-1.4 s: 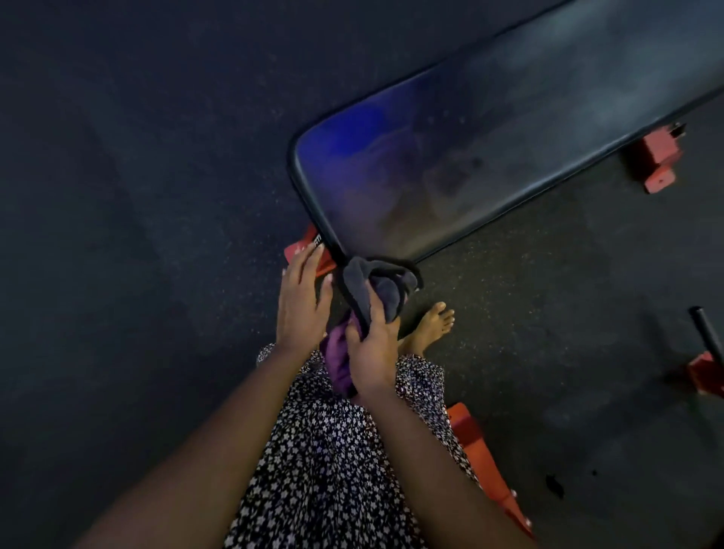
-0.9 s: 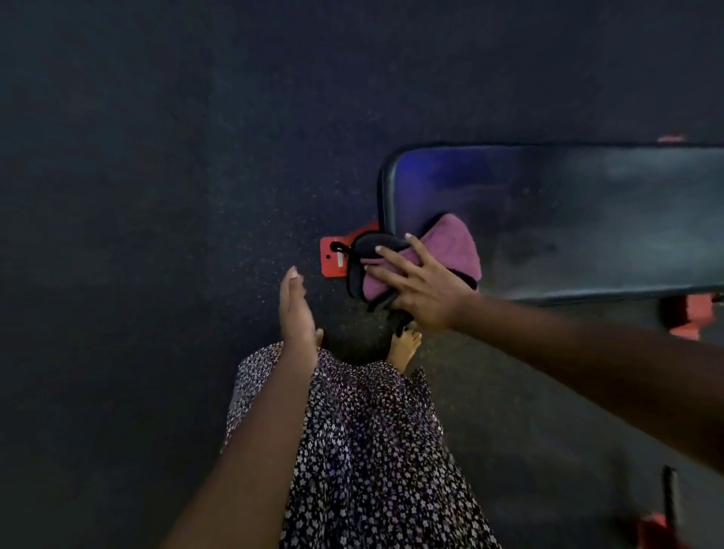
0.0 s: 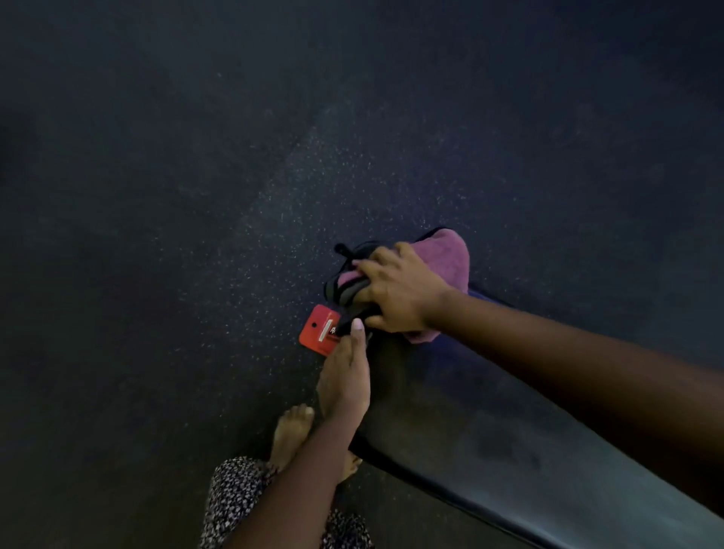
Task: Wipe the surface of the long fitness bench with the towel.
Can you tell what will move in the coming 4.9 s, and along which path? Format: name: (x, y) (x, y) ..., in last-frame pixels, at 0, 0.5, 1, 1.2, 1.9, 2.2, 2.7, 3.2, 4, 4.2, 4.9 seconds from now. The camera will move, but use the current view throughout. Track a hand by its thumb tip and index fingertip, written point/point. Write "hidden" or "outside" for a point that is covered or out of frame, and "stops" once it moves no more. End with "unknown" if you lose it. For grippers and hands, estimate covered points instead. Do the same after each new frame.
pink and gray towel: (407, 281) (452, 277) (591, 351) (601, 355) (656, 383) outside outside outside outside outside outside
left hand: (355, 321)/(354, 322) (445, 334)/(429, 285) (503, 398)/(509, 348) (504, 399)/(511, 347) (657, 452)/(640, 398) outside outside outside outside outside outside
right hand: (359, 308)/(352, 283) (428, 260)/(432, 246) (560, 325)/(564, 308) (558, 318)/(558, 299) (632, 361)/(617, 339) outside outside outside outside outside outside

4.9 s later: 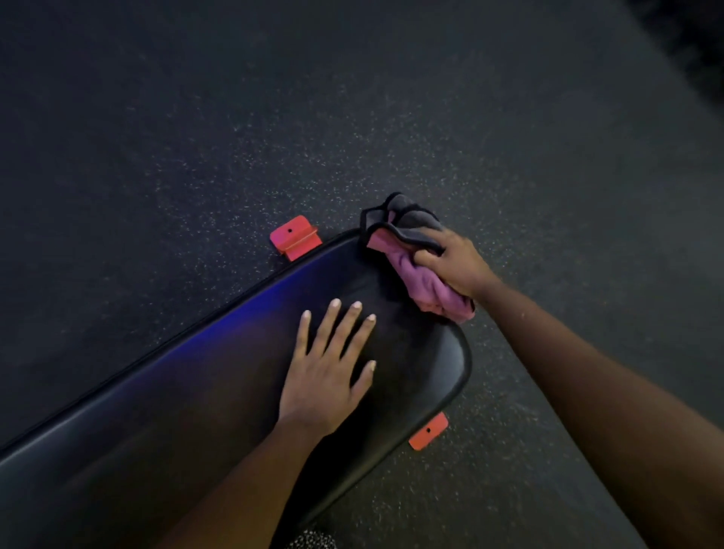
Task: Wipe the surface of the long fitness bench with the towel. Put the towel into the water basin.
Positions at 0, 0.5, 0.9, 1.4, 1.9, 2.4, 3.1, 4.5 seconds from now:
pink and gray towel: (416, 256) (457, 308) (473, 351) outside outside outside outside outside
left hand: (368, 361)/(363, 315) (366, 362)/(365, 312) (364, 359)/(362, 311) (352, 419)/(367, 357) outside outside outside outside
right hand: (414, 258)/(401, 235) (434, 283)/(429, 254) (456, 329)/(460, 299) outside/(509, 521) outside outside outside outside

